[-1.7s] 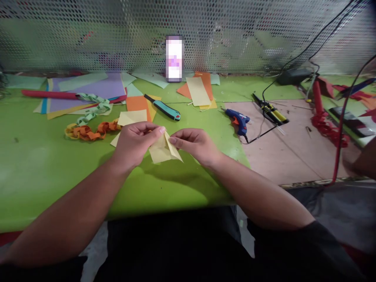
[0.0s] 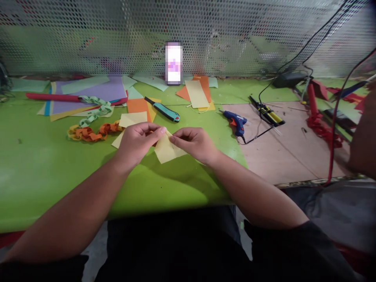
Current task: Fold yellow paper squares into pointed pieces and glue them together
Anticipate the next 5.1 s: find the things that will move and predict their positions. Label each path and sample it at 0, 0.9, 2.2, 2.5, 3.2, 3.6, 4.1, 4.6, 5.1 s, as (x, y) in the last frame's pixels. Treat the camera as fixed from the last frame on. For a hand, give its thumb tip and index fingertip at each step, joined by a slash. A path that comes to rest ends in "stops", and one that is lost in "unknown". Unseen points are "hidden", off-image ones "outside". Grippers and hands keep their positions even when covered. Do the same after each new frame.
folded pale yellow paper: (168, 148) (171, 152) (176, 141) (170, 139) (169, 139) (179, 142) (176, 147) (174, 152) (172, 160)
left hand: (166, 131)/(164, 130) (168, 132)/(166, 134) (169, 136)/(167, 137) (166, 135)/(166, 137) (166, 132)/(166, 134) (168, 130)/(166, 127) (170, 134)/(167, 132) (171, 139)/(167, 136) (170, 147)/(166, 145)
right hand: (168, 138)/(170, 143) (169, 143)/(171, 145) (174, 137)/(171, 138) (172, 140)/(170, 137) (171, 140)/(164, 135) (172, 140)/(166, 129) (170, 144)/(169, 132) (170, 141)/(167, 142) (169, 148)/(169, 149)

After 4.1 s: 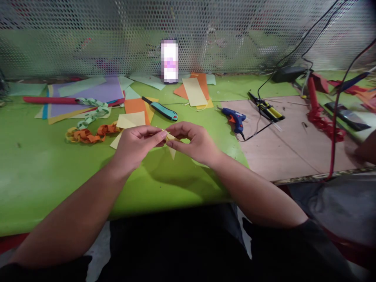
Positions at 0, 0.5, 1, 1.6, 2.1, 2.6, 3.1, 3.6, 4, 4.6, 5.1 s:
folded pale yellow paper: (173, 146) (172, 152) (170, 160) (165, 175) (166, 167) (166, 168) (168, 164) (169, 165) (174, 156) (176, 156) (178, 156)
left hand: (167, 133)/(164, 131) (168, 138)/(164, 135) (167, 146)/(164, 144) (170, 161)/(166, 158) (170, 156)/(167, 152) (171, 155)/(168, 152) (171, 154)/(168, 153) (173, 153)/(169, 153) (174, 155)/(169, 159) (174, 158)/(171, 164) (170, 171)/(167, 169)
right hand: (167, 143)/(166, 131) (167, 141)/(165, 142) (166, 147)/(167, 149) (167, 156)/(169, 155) (166, 146)/(170, 147) (165, 149)/(169, 149) (164, 145)/(171, 145) (163, 146)/(169, 147) (170, 137)/(175, 138) (173, 134)/(177, 136) (176, 135)/(180, 137)

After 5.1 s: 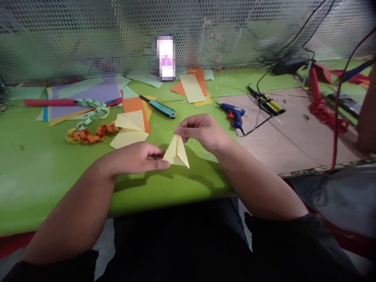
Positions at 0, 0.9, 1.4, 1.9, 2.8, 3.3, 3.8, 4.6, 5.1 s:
folded pale yellow paper: (176, 153) (185, 143) (170, 154) (166, 141) (169, 145) (162, 140) (155, 137) (158, 139) (157, 136)
left hand: (168, 168)/(166, 167) (166, 171)/(164, 180) (170, 144)/(169, 142) (164, 133)/(162, 133) (167, 138)/(165, 138) (161, 132)/(158, 132) (158, 126)/(156, 129) (157, 125)/(157, 130) (156, 125)/(156, 127)
right hand: (173, 132)/(177, 134) (185, 120)/(190, 122) (165, 135)/(167, 138) (165, 138)/(169, 138) (165, 137)/(171, 140) (178, 149)/(168, 134) unknown

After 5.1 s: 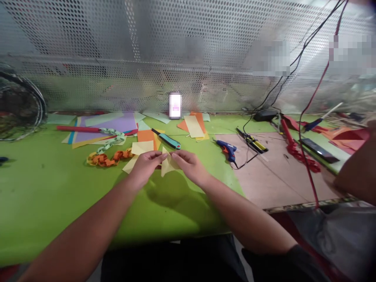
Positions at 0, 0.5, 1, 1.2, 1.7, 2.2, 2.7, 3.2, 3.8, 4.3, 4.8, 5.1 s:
left hand: (168, 155)/(167, 156) (170, 158)/(168, 157) (165, 154)/(163, 154) (165, 153)/(161, 153) (164, 151)/(162, 155) (164, 153)/(161, 153) (169, 158)/(167, 158) (169, 158)/(167, 157) (170, 160)/(168, 156) (171, 166)/(167, 165) (171, 164)/(167, 164) (169, 160)/(167, 159)
right hand: (172, 154)/(169, 159) (173, 157)/(171, 159) (176, 160)/(171, 155) (178, 142)/(174, 140) (175, 120)/(173, 114) (178, 146)/(169, 142) (176, 176)/(167, 174) (172, 172)/(173, 168) (170, 172)/(177, 164) (172, 171)/(179, 162) (175, 166)/(176, 161) (176, 162)/(173, 163)

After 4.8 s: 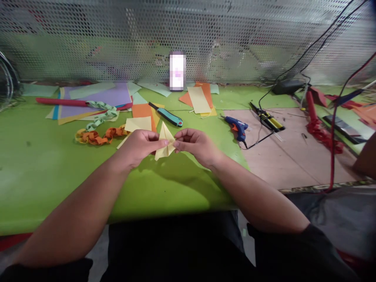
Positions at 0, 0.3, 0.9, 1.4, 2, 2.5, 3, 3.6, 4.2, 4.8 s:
folded pale yellow paper: (164, 143) (163, 139) (169, 142) (172, 147) (172, 143) (172, 144) (172, 142) (172, 143) (171, 143) (168, 145)
right hand: (174, 145)/(177, 139) (175, 141)/(173, 142) (175, 142)/(174, 136) (175, 142)/(176, 140) (176, 138)/(177, 134) (176, 138)/(174, 132) (176, 139)/(175, 131) (178, 141)/(172, 130) (179, 146)/(172, 137) (178, 151)/(170, 144)

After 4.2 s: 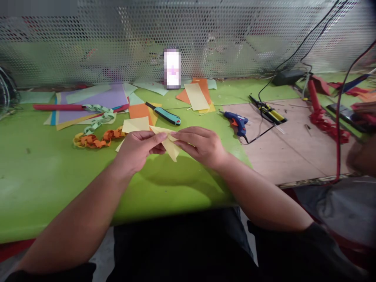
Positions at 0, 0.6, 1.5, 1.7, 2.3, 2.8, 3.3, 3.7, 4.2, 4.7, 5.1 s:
folded pale yellow paper: (169, 142) (166, 145) (173, 157) (172, 156) (168, 151) (174, 162) (173, 161) (175, 155) (172, 149) (167, 147) (165, 144)
left hand: (167, 134)/(166, 137) (168, 135)/(165, 138) (174, 147)/(168, 156) (174, 145)/(167, 154) (170, 141)/(167, 145) (176, 156)/(169, 158) (176, 155)/(169, 157) (176, 154)/(171, 155) (173, 147)/(169, 146) (169, 145)/(164, 145) (168, 142)/(163, 144)
right hand: (177, 145)/(169, 137) (175, 150)/(168, 143) (174, 149)/(179, 152) (172, 147)/(179, 150) (178, 135)/(193, 149) (169, 148)/(174, 148) (169, 144)/(174, 146) (173, 136)/(177, 141) (170, 141)/(174, 143) (174, 139)/(173, 138) (169, 145)/(175, 150)

